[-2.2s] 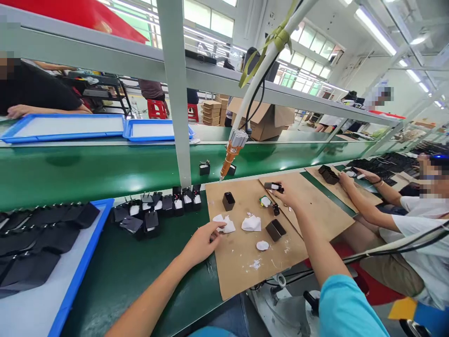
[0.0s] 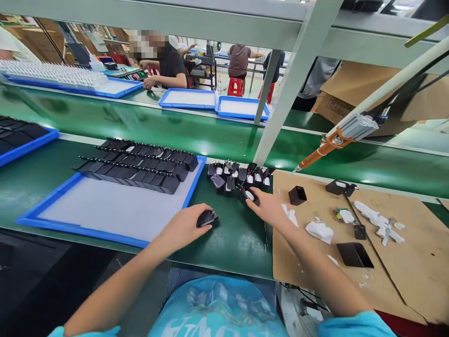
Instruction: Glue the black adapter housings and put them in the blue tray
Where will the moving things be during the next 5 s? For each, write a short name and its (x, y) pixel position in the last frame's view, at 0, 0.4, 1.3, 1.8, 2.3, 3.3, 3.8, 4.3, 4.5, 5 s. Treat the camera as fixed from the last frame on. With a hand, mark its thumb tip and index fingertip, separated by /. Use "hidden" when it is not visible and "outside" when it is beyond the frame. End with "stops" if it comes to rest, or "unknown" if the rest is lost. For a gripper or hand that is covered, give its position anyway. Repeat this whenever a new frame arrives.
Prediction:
gold glue dispenser: (328, 147) (328, 147) (280, 195) (268, 196) (265, 197) (271, 195) (290, 197) (293, 196) stops
black adapter housing: (207, 218) (211, 222) (212, 229) (210, 230) (211, 229) (211, 226) stops
left hand: (209, 225)/(212, 215) (211, 226)/(210, 207) (217, 232)/(213, 222) (216, 234)/(212, 223) (217, 233)/(212, 222) (215, 232)/(214, 220) (215, 224)/(222, 209) (218, 222)/(222, 218) (218, 224)/(223, 219) (209, 212)/(212, 209)

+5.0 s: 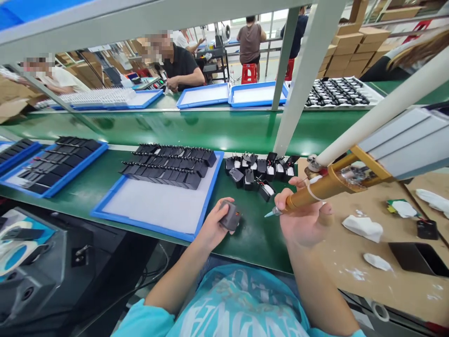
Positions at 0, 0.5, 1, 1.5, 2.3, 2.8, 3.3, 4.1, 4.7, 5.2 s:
black adapter housing: (231, 217) (226, 220) (229, 209) (226, 211) (232, 216) (228, 206) (202, 187) (199, 181) stops
black adapter housing: (236, 176) (236, 176) (236, 176) (236, 176) (236, 176) (236, 176) (236, 176) (238, 176) (231, 215) (229, 210)
left hand: (230, 205)/(233, 202) (220, 206)/(232, 203) (231, 211)/(233, 197) (228, 215)/(228, 206) (232, 221)/(233, 210) (221, 208)/(224, 201) (207, 194)/(198, 185) (235, 188)/(239, 172) (221, 210)/(240, 207) (227, 206)/(226, 194)

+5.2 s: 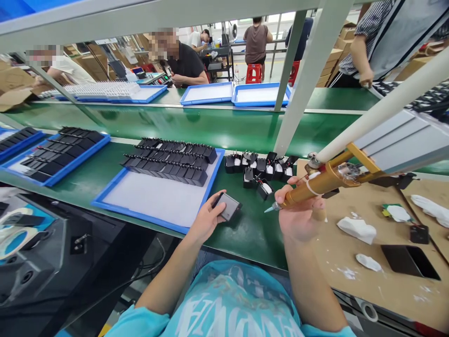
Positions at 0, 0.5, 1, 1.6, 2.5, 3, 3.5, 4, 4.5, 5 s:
gold glue dispenser: (322, 182) (321, 183) (305, 184) (302, 180) (295, 181) (295, 182) (306, 181) (315, 182) (318, 187) (316, 185)
black adapter housing: (227, 206) (228, 211) (229, 211) (233, 216) (235, 215) (236, 215) (229, 211) (234, 211) (238, 208) (239, 209)
left hand: (226, 202)/(225, 190) (226, 207)/(228, 193) (231, 211)/(230, 196) (240, 220)/(238, 206) (245, 219)/(242, 205) (245, 220)/(244, 205) (236, 216)/(237, 198) (240, 212)/(242, 205) (240, 214)/(243, 202) (239, 216)/(242, 205)
right hand: (319, 198)/(306, 183) (313, 198)/(308, 178) (293, 200)/(283, 181) (279, 197)/(274, 181) (277, 199)/(267, 179) (279, 204)/(270, 182) (297, 201)/(286, 182) (305, 202)/(295, 184) (309, 202)/(295, 183) (309, 201)/(299, 183)

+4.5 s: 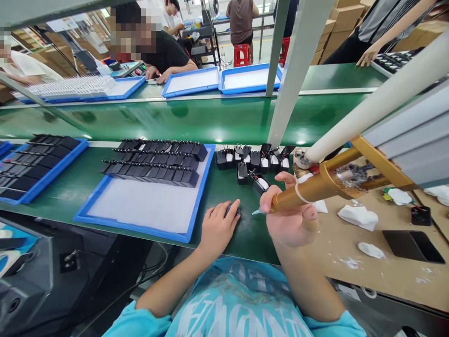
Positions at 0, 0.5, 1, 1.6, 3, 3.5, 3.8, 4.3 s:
gold glue dispenser: (319, 186) (317, 185) (315, 184) (302, 196) (317, 177) stops
black adapter housing: (232, 211) (234, 211) (208, 222) (158, 206) (87, 190) stops
black adapter housing: (222, 159) (222, 159) (222, 159) (222, 159) (212, 171) (228, 213) (234, 213) (223, 207)
left hand: (236, 214)/(238, 201) (236, 216)/(238, 204) (206, 203)/(223, 192) (169, 200)/(166, 186) (220, 183)/(219, 157) (224, 216)/(225, 192) (229, 215)/(231, 203) (218, 199)/(232, 206)
right hand: (309, 205)/(293, 183) (309, 205)/(297, 182) (311, 203)/(299, 181) (306, 214)/(302, 190) (306, 202)/(298, 181) (305, 203)/(299, 181) (304, 203)/(297, 179) (302, 203)/(296, 180)

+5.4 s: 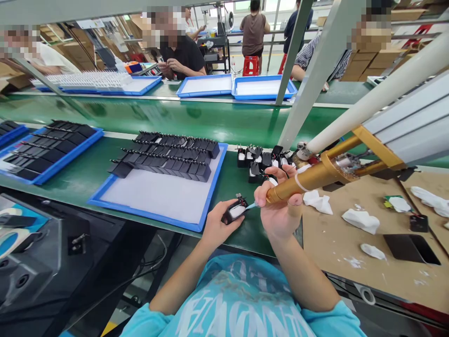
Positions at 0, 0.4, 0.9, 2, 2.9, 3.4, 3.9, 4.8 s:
gold glue dispenser: (316, 176) (317, 176) (311, 176) (316, 175) (315, 176) (321, 176) (331, 177) (334, 176)
black adapter housing: (235, 211) (236, 212) (241, 210) (244, 210) (249, 209) (239, 207) (242, 206) (248, 206)
left hand: (242, 217)/(239, 201) (242, 219)/(239, 203) (245, 217)/(243, 201) (248, 215)/(245, 202) (254, 215)/(251, 201) (245, 214)/(242, 197) (248, 208)/(252, 198) (253, 213)/(255, 208)
right hand: (297, 194)/(285, 168) (300, 195)/(284, 177) (296, 194)/(282, 169) (300, 195)/(287, 177) (291, 196)/(280, 178) (304, 193)/(293, 172) (317, 194)/(308, 177) (322, 193)/(310, 178)

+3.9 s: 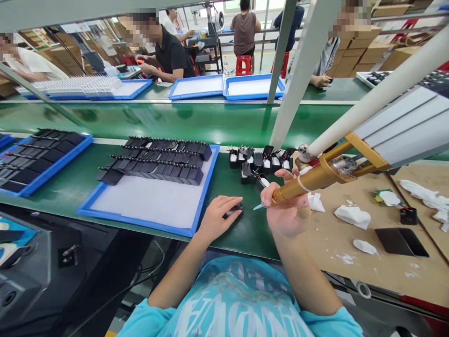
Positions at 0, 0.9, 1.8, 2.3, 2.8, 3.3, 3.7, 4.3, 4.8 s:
gold glue dispenser: (315, 178) (318, 177) (304, 185) (319, 175) (319, 175) (318, 179) (314, 179) (305, 179) (303, 179)
black adapter housing: (233, 209) (240, 208) (131, 184) (109, 168) (114, 181) stops
black adapter housing: (234, 159) (234, 159) (234, 159) (234, 159) (232, 156) (229, 212) (230, 212) stops
left hand: (240, 211)/(244, 200) (246, 214)/(248, 209) (143, 185)/(130, 172) (125, 169)/(110, 157) (236, 166)/(231, 141) (228, 228)/(239, 198) (227, 211)/(228, 201) (238, 221)/(235, 209) (236, 221)/(233, 209)
right hand: (303, 195)/(294, 178) (307, 194)/(296, 179) (319, 196)/(300, 170) (306, 193)/(298, 174) (307, 196)/(300, 176) (305, 200)/(300, 180) (298, 198)/(291, 179) (282, 198)/(272, 175) (281, 200)/(271, 178)

